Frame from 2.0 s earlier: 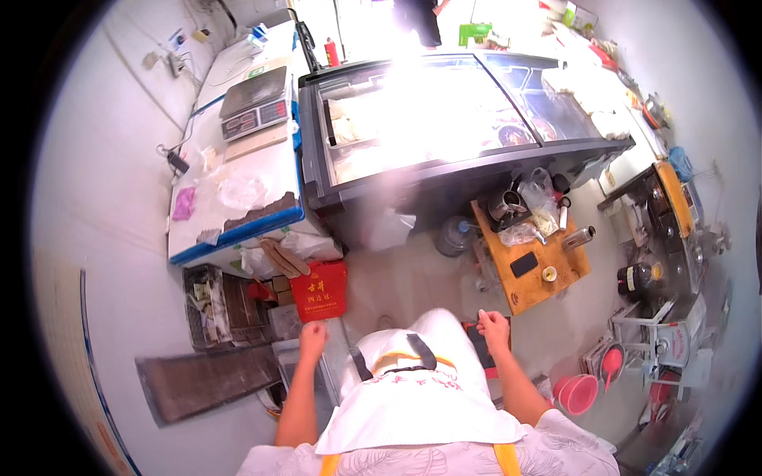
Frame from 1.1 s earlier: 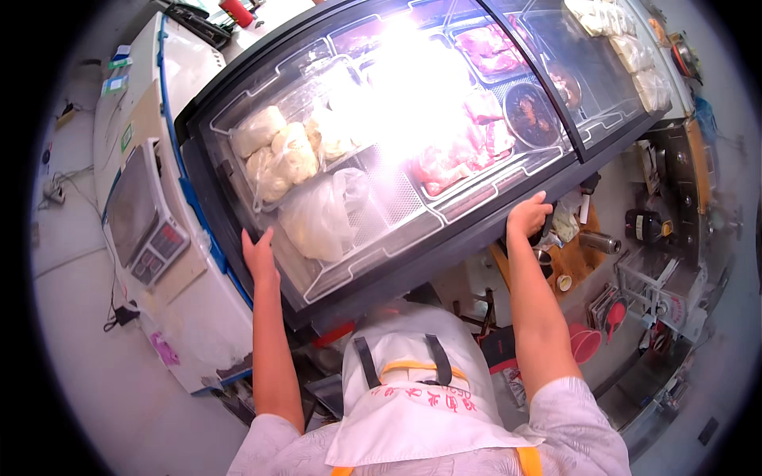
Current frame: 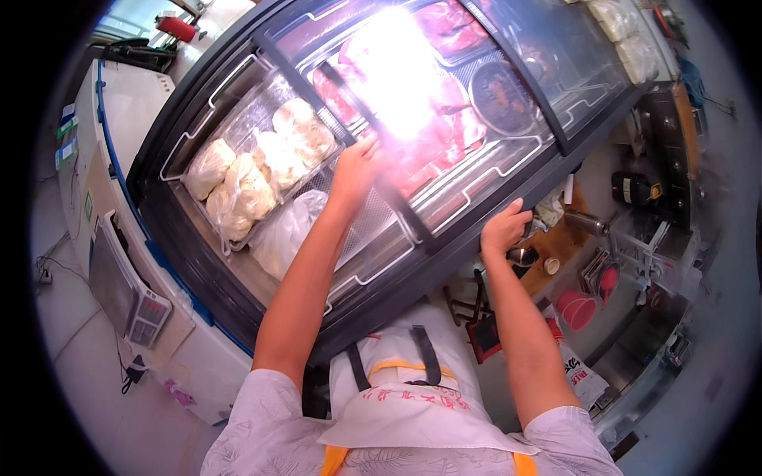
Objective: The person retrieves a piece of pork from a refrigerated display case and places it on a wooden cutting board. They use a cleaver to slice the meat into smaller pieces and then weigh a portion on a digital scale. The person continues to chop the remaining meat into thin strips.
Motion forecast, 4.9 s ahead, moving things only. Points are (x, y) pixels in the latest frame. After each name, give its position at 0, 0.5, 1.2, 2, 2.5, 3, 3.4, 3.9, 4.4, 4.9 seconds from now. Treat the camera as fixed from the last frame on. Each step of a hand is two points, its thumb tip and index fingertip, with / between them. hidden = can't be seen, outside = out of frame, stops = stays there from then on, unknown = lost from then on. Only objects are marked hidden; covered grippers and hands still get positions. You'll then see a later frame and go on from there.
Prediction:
sliding glass display case lid: (411, 105) (424, 104) (424, 104) (424, 104) (424, 104) (424, 104) (424, 104) (424, 104) (413, 91) (332, 140)
long strip of pork: hidden hidden hidden hidden hidden hidden (410, 171) (330, 234) (279, 393) (249, 429)
left hand: (396, 159)/(384, 131) (393, 209)/(391, 207) (409, 195)/(404, 196) (413, 161)/(409, 160) (417, 168)/(414, 166) (424, 166)/(421, 164) (415, 179)/(413, 176) (305, 272)/(303, 251) (261, 435)/(248, 403) (243, 457)/(226, 428)
right hand: (518, 200)/(519, 214) (518, 198)/(522, 209) (520, 204)/(521, 212) (519, 203)/(519, 211) (518, 202)/(521, 209) (518, 202)/(520, 209) (517, 199)/(519, 210) (474, 173)/(490, 148) (388, 152)/(390, 137) (263, 270)/(257, 255)

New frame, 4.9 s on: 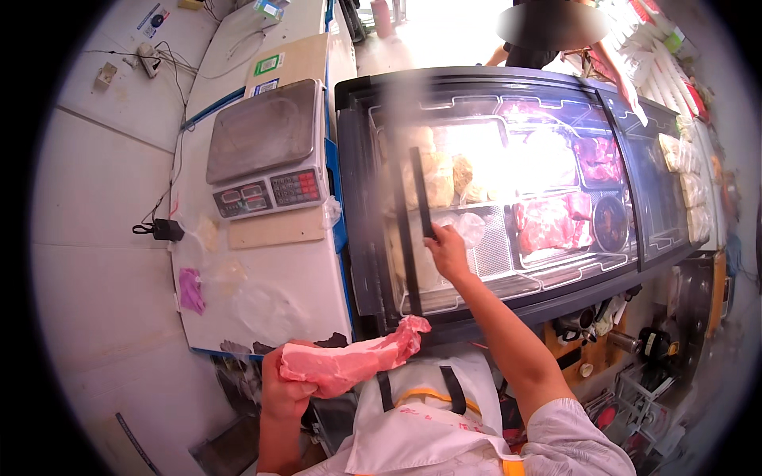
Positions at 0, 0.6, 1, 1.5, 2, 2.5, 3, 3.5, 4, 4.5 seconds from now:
sliding glass display case lid: (518, 190) (514, 193) (514, 144) stops
long strip of pork: (354, 361) (361, 368) (501, 439) outside outside (628, 447) (688, 379) (722, 317) (715, 290) (713, 291)
small steel bowl: hidden hidden hidden hidden hidden (710, 352) (710, 352) (710, 352) (710, 352) (724, 328)
left hand: (310, 390)/(309, 347) (331, 393)/(329, 348) (502, 452)/(516, 435) outside outside (646, 434)/(644, 431) (698, 365)/(696, 364) (728, 299)/(725, 298) (719, 269)/(716, 267) (717, 268)/(715, 264)
right hand: (426, 241)/(429, 227) (402, 262)/(401, 253) (514, 443)/(499, 435) outside outside (621, 461)/(621, 454) (682, 394)/(681, 388) (718, 332)/(716, 329) (709, 351)/(705, 352) (720, 336)/(718, 337)

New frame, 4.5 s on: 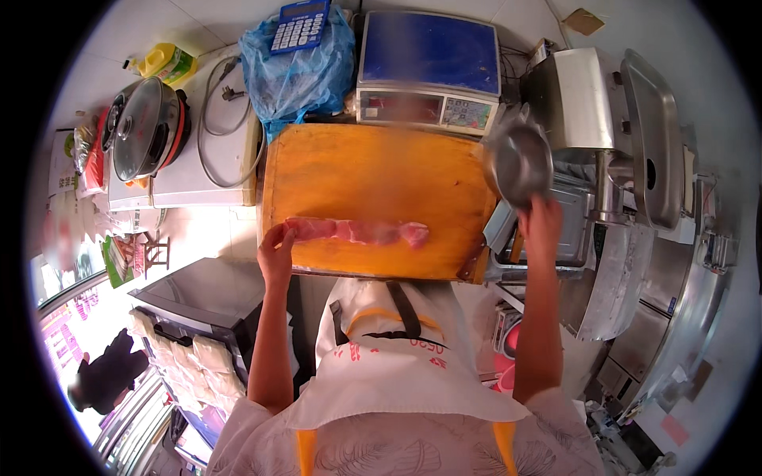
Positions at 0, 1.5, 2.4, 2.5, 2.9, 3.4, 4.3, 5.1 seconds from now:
small steel bowl: (520, 163) (433, 39) stops
cleaver with dark wooden handle: (498, 228) (498, 228) (498, 228) (498, 228) (498, 228) (498, 228) (498, 228) (453, 211)
left hand: (290, 231)/(285, 225) (293, 297)/(290, 289) (290, 298)/(287, 291) (291, 297)/(288, 290) (289, 297)/(286, 291) (292, 295)/(288, 286) (293, 251)/(282, 237) (308, 198)/(299, 190)
right hand: (533, 192)/(530, 200) (469, 216)/(474, 199) (464, 181)/(463, 164) (463, 184)/(465, 168) (457, 180)/(464, 181) (457, 184)/(461, 180) (491, 254)/(508, 255) (472, 257)/(480, 263)

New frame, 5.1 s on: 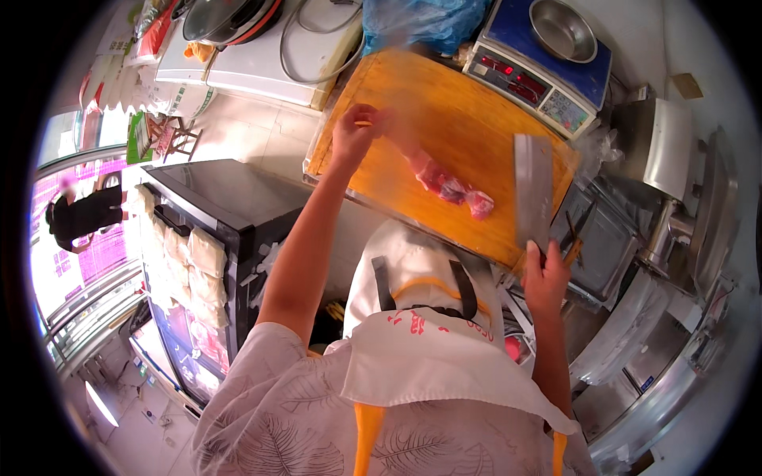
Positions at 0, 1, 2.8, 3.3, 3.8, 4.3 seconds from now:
long strip of pork: (426, 169) (420, 158) (407, 133) (402, 135) (421, 152) (424, 147)
cleaver with dark wooden handle: (532, 193) hidden (376, 96) (396, 105) (414, 114) (406, 113)
left hand: (385, 123)/(377, 113) (400, 135)/(404, 121) (398, 130)/(400, 119) (391, 125)/(393, 114) (405, 145)/(404, 131) (432, 183)/(435, 164)
right hand: (530, 245)/(534, 254) (437, 183)/(442, 180) (414, 158)/(419, 153) (420, 154)/(423, 150) (428, 153)/(442, 151) (428, 148)/(436, 143)

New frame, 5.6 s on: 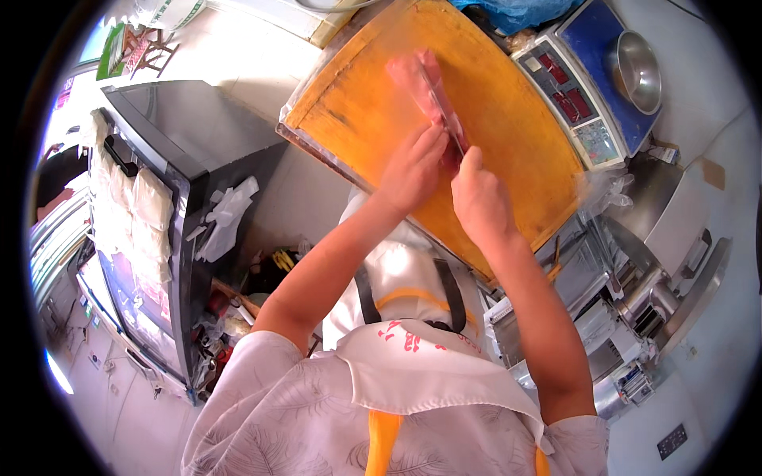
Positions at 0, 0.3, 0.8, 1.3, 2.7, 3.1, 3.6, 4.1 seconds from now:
long strip of pork: (441, 125) (440, 122) (445, 127) (447, 126) (455, 128) (452, 132) (456, 136) (461, 128)
cleaver with dark wooden handle: (444, 113) (450, 125) (458, 119) (457, 140) (481, 157) (482, 162) (481, 175) (474, 182)
left hand: (438, 154)/(446, 135) (434, 147)/(445, 127) (432, 159)/(447, 139) (442, 166)/(457, 147) (450, 162)/(458, 137) (455, 213)/(469, 205) (462, 218)/(474, 211) (461, 217)/(470, 215)
right hand: (459, 174)/(469, 165) (468, 176)/(478, 165) (469, 181)/(482, 169) (472, 203)/(482, 197) (487, 216)/(499, 206) (489, 220)/(501, 213) (485, 237)/(496, 232) (479, 241)/(489, 230)

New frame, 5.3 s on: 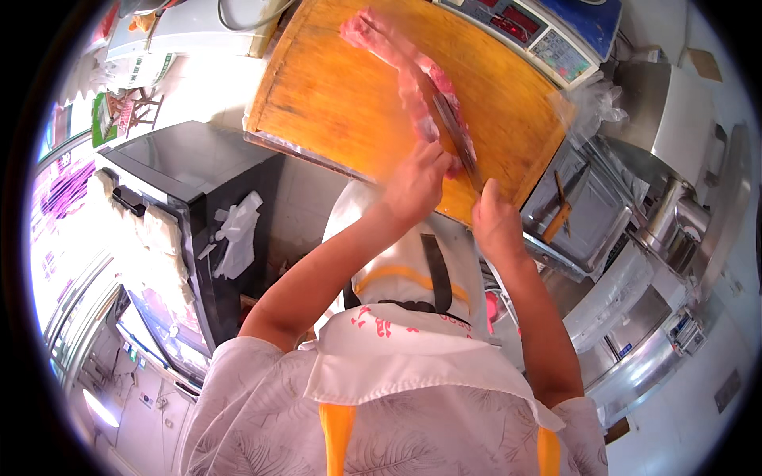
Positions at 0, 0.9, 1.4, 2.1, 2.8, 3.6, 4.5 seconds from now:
long strip of pork: (413, 93) (417, 95) (415, 90) (394, 82) (382, 94) stops
thin slice of pork: hidden hidden hidden hidden (420, 64) (427, 78) outside
cleaver with dark wooden handle: (457, 140) (413, 47) (390, 40) (359, 23) (500, 78) (562, 156) (562, 156)
left hand: (440, 171)/(451, 169) (373, 48)/(347, 46) (374, 45)/(361, 38) (357, 38)/(345, 28) (351, 48)/(370, 17) (380, 40)/(391, 36) outside
right hand: (476, 194)/(485, 186) (459, 108)/(469, 102) (447, 92)/(448, 77) (398, 67)/(406, 58) (493, 158)/(508, 151) (466, 107)/(470, 96) outside

